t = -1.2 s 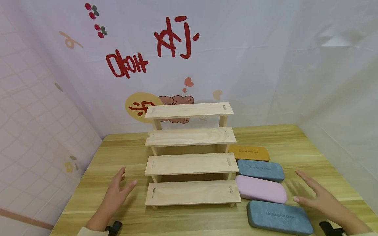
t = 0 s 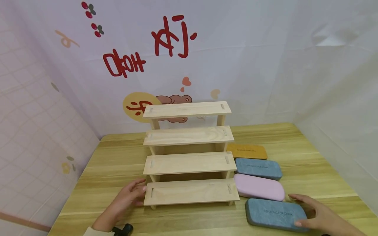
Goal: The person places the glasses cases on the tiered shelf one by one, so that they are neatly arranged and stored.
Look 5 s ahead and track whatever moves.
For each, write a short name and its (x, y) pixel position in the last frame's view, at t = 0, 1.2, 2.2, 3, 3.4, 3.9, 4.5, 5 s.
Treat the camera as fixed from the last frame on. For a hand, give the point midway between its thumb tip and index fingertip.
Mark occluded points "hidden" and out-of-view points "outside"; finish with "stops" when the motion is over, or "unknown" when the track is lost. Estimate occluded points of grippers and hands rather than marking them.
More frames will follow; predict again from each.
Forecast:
blue glasses case: (278, 215) (278, 215) (282, 199) (271, 156) (260, 139) (240, 122) (221, 109) (208, 106)
left hand: (145, 184) (148, 189) stops
right hand: (295, 208) (293, 216) (299, 198) (289, 158) (276, 139) (256, 122) (235, 108) (221, 104)

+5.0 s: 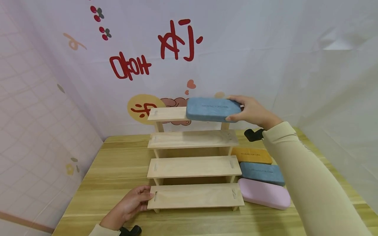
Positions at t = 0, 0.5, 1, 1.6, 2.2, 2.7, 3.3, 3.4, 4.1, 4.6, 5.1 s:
blue glasses case: (213, 109) (206, 109) (202, 109) stops
right hand: (226, 107) (217, 105) (211, 106) (211, 104) (209, 104) (209, 104) (214, 98) (218, 97) (248, 112) (262, 129) (270, 149)

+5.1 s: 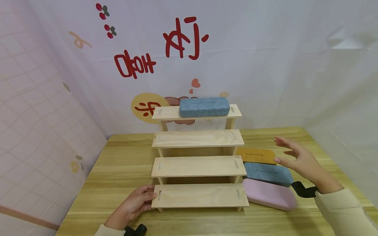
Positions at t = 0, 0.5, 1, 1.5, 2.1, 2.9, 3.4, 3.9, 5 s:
pink glasses case: (269, 194) (269, 194) (269, 194) (269, 194) (269, 194) (268, 194) (269, 195) (274, 194) (284, 169)
right hand: (277, 149) (283, 166) (289, 180) (290, 191) (285, 196) (281, 198) (282, 198) (290, 198) (303, 175)

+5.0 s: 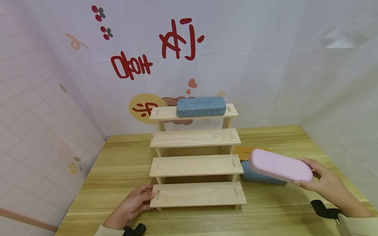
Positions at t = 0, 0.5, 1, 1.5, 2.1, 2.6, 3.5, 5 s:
pink glasses case: (281, 166) (269, 151) (253, 142) (234, 137) (214, 133) (205, 134) (202, 134) (201, 134)
right hand: (299, 171) (287, 156) (271, 145) (249, 138) (228, 133) (218, 134) (215, 131) (234, 134)

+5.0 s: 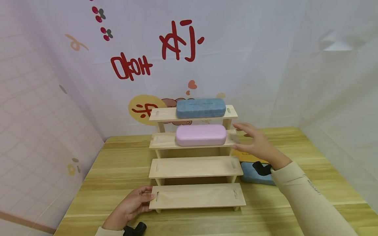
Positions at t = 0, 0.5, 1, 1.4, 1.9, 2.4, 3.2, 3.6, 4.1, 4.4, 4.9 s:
blue glasses case: (260, 175) (260, 175) (260, 175) (260, 175) (260, 175) (260, 175) (270, 172) (270, 172) (271, 171) (274, 170) (279, 166)
right hand: (233, 136) (254, 139) (270, 147) (276, 157) (280, 165) (280, 171) (277, 174) (277, 174) (278, 174) (283, 174) (290, 170)

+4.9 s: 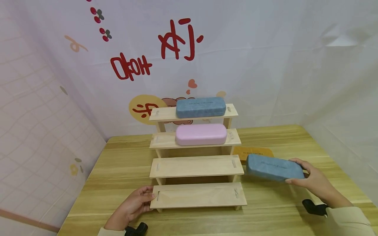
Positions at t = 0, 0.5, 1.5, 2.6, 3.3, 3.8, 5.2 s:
blue glasses case: (275, 168) (279, 165) (259, 166) (216, 163) (207, 163) (204, 164) (204, 165)
right hand: (291, 169) (296, 167) (276, 168) (231, 162) (219, 163) stops

